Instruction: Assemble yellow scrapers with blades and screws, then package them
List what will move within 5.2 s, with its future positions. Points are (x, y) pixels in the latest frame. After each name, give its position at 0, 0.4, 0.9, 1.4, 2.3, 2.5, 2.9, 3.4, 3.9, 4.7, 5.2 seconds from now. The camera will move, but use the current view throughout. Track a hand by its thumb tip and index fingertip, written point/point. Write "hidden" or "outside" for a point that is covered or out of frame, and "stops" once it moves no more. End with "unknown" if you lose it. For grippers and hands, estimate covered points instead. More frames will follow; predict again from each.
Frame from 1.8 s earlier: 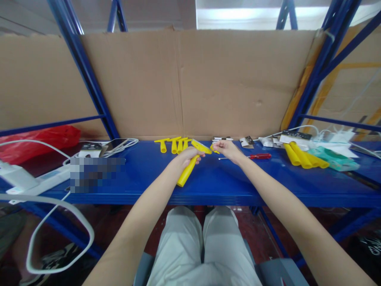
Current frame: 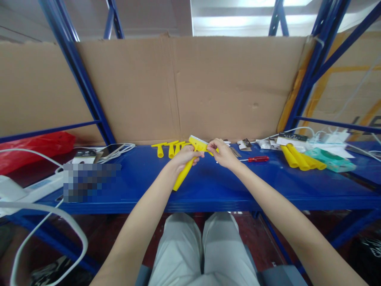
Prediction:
red-handled screwdriver: (248, 160) (248, 160) (248, 160) (248, 160) (248, 160) (248, 160) (245, 161) (234, 158) (227, 159) stops
left hand: (205, 154)/(203, 155) (205, 153)/(202, 155) (203, 155)/(202, 157) (205, 156)/(202, 156) (197, 153)/(195, 153) (193, 153)/(193, 153) (191, 156)/(193, 155) (192, 158)/(194, 158) stops
right hand: (208, 147)/(209, 150) (208, 148)/(210, 151) (204, 151)/(205, 149) (204, 150)/(206, 150) (222, 146)/(222, 146) (242, 151)/(242, 153) (247, 162)/(248, 160) (236, 160)/(237, 159) (230, 160)/(233, 160) stops

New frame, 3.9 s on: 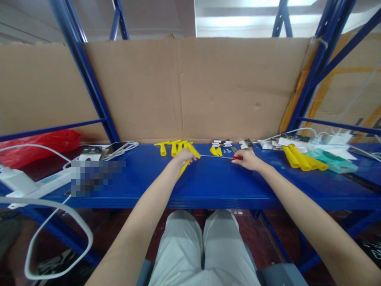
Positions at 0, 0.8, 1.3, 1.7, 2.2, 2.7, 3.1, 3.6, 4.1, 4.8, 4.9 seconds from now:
yellow scraper with long handle: (186, 163) (186, 163) (187, 164) (193, 152) (193, 152) (194, 151) (196, 149) stops

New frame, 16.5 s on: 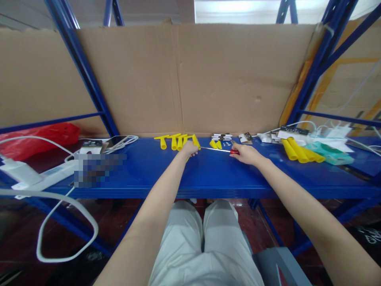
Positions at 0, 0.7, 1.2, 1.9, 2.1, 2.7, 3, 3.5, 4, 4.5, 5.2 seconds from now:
yellow scraper with long handle: (195, 143) (195, 143) (196, 143) (196, 143) (196, 143) (188, 158) (187, 157) (187, 159) (187, 158) (197, 144) (191, 155)
left hand: (198, 149)/(199, 152) (198, 150)/(199, 152) (198, 149)/(199, 151) (198, 149)/(199, 151) (198, 150)/(198, 151) (199, 150)/(200, 150) (196, 151)/(197, 149) (195, 148)/(184, 140) (194, 145)/(190, 140) (198, 146)/(204, 139) (200, 154)/(206, 150)
right hand: (231, 154)/(232, 151) (231, 154)/(232, 151) (232, 154)/(232, 151) (236, 153)/(236, 151) (237, 153)/(235, 149) (238, 152)/(236, 148) (237, 152)/(236, 148) (233, 152)/(232, 148) (231, 136)/(228, 134) (230, 143)/(225, 141) (228, 147)/(223, 147)

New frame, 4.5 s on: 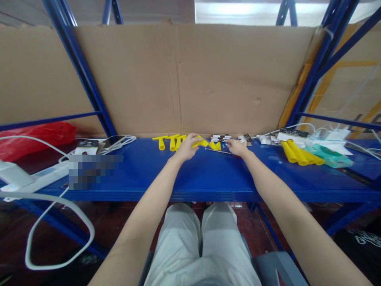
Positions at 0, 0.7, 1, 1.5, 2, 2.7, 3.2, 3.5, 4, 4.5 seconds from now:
yellow scraper with long handle: (196, 145) (190, 157) (191, 157) (192, 157) (191, 156) (192, 155) (191, 155) (191, 155) (191, 154) (199, 152)
left hand: (197, 147)/(203, 140) (199, 155)/(205, 151) (200, 156)/(205, 154) (201, 157)/(206, 154) (200, 154)/(206, 152) (201, 153)/(207, 152) (199, 152)/(206, 151) (199, 151)/(206, 150) (199, 151)/(205, 148) (202, 155)/(208, 144)
right hand: (229, 144)/(225, 142) (227, 148)/(222, 149) (225, 147)/(224, 150) (227, 149)/(226, 151) (209, 148)/(209, 149) (208, 150)/(207, 152) (207, 149)/(206, 151) (205, 148)/(206, 145) (208, 152)/(206, 149) (211, 150)/(210, 147)

